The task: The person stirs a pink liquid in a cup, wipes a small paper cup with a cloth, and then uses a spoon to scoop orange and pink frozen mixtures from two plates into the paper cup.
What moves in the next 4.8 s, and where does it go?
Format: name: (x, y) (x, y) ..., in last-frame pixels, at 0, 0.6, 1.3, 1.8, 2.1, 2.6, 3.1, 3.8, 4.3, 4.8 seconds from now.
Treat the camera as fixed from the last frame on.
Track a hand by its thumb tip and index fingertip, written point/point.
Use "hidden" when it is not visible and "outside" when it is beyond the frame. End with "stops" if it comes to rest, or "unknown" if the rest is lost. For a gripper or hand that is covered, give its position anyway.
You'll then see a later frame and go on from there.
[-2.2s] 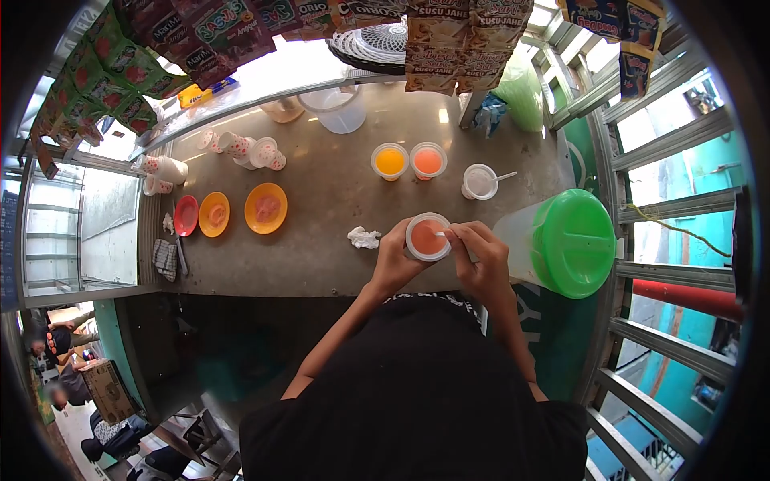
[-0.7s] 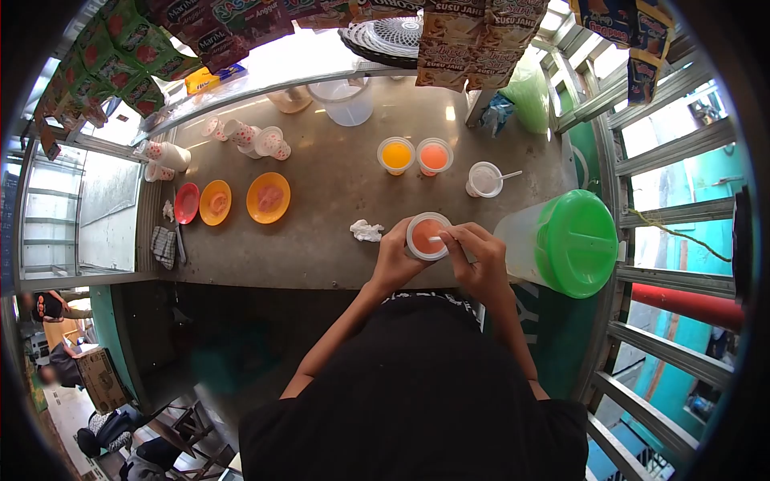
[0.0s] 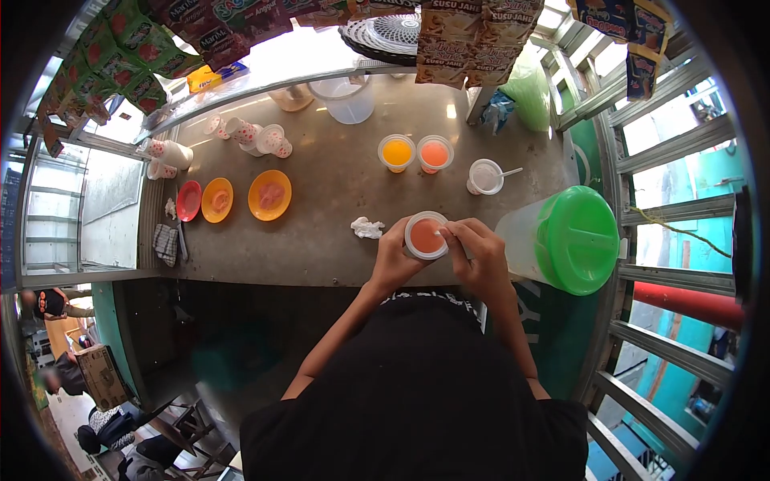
plastic cup of pink drink: (427, 234) (432, 234) (434, 225) (428, 223) (428, 222) (428, 226) (429, 230) (424, 231) (400, 215) (354, 175)
long white plastic spoon: (440, 232) (441, 234) (446, 227) (439, 221) (440, 223) (441, 224) (442, 226) (435, 240) (445, 211) (434, 202)
right hand: (446, 234)/(445, 227) (450, 233)/(448, 227) (453, 223)/(453, 217) (445, 220)/(444, 216) (446, 220)/(445, 214) (448, 224)/(447, 218) (450, 227)/(449, 221) (442, 247)/(442, 239) (479, 222)/(476, 220) (489, 199)/(473, 201)

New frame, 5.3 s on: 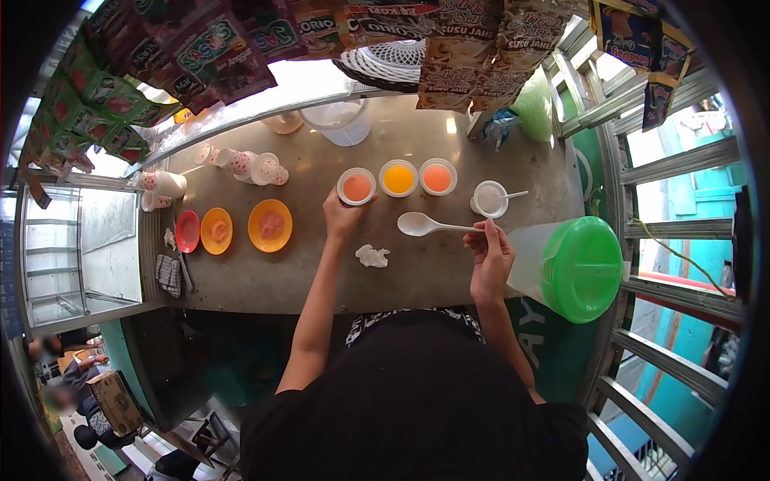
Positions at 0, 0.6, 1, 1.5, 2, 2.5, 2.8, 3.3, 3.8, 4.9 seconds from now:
long white plastic spoon: (440, 226) (421, 207) (296, 149) (264, 156) stops
white cup with red polka dots: (229, 159) (229, 159) (229, 159) (229, 159) (229, 159) (227, 159) (226, 159) (226, 164) (225, 177) (194, 173)
left hand: (377, 195)/(358, 178) (375, 203)/(333, 176) (327, 254)/(307, 235) (265, 245)/(261, 236) (233, 162)/(222, 149) (231, 160)/(220, 150) (231, 158)/(218, 150) (230, 162)/(219, 148) (227, 179)/(219, 160) (184, 178)/(181, 169)
right hand: (492, 223)/(478, 225) (472, 195)/(457, 199) (318, 130)/(312, 138) (313, 207)/(324, 193) (365, 257)/(369, 252) (360, 246)/(366, 241) (370, 248)/(375, 243) (299, 229)/(306, 231) (250, 188)/(257, 202) (248, 202)/(256, 212)

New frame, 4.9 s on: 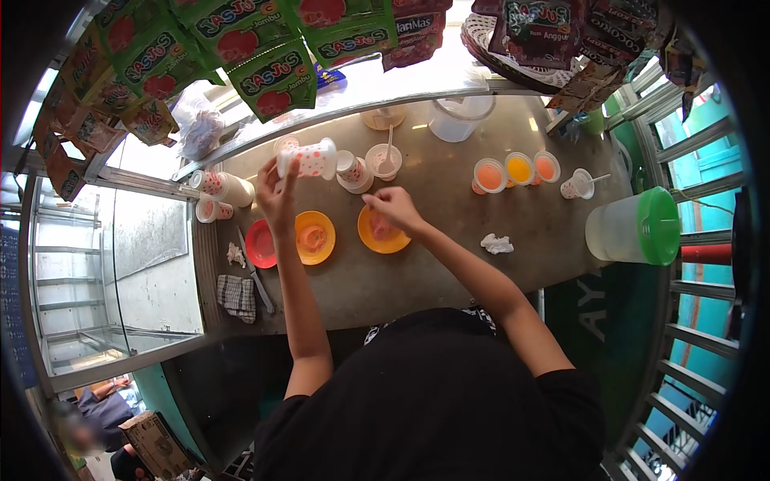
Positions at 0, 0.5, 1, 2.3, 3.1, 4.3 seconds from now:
crumpled white tissue: (496, 244) (496, 244) (483, 243) (467, 245) (483, 233) (457, 262)
white cup with red polka dots: (308, 160) (420, 239) (448, 254) (456, 246) (466, 220) (443, 223)
left hand: (298, 164)/(284, 157) (399, 237)/(397, 216) (433, 230)/(450, 228) (444, 226)/(465, 222) (439, 227)/(454, 213) (423, 225)/(459, 217)
right hand: (367, 197)/(373, 209) (502, 265)/(506, 254) (486, 257)/(491, 248) (465, 253)/(476, 219) (477, 237)/(491, 219) (461, 253)/(464, 246)

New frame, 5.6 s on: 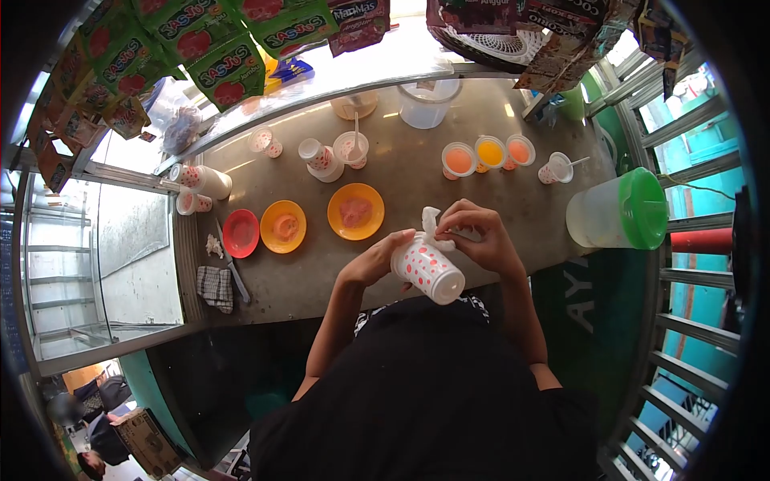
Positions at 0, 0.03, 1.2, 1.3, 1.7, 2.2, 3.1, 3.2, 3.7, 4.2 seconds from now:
crumpled white tissue: (434, 227) (437, 232) (428, 224) (455, 206) (432, 223) (432, 244) (436, 210) (440, 205) (446, 222) (413, 234)
white cup with red polka dots: (428, 268) (428, 273) (437, 246) (422, 229) (409, 225) (407, 222) (420, 223) stops
left hand: (409, 230)/(426, 251) (410, 232)/(425, 253) (419, 225)/(434, 223) (396, 207)/(425, 209) (384, 199)/(418, 199) (372, 197)/(404, 187) (412, 229)/(419, 195) (437, 251)/(434, 216) (415, 237)/(429, 229) (437, 240)/(426, 210)
right hand: (445, 241)/(440, 233) (446, 245)/(441, 237) (448, 222)/(448, 217) (468, 211)/(468, 205) (445, 227)/(445, 218) (440, 236)/(439, 226) (434, 227)/(435, 214) (441, 219)/(444, 207) (449, 221)/(454, 208) (426, 246)/(425, 234)

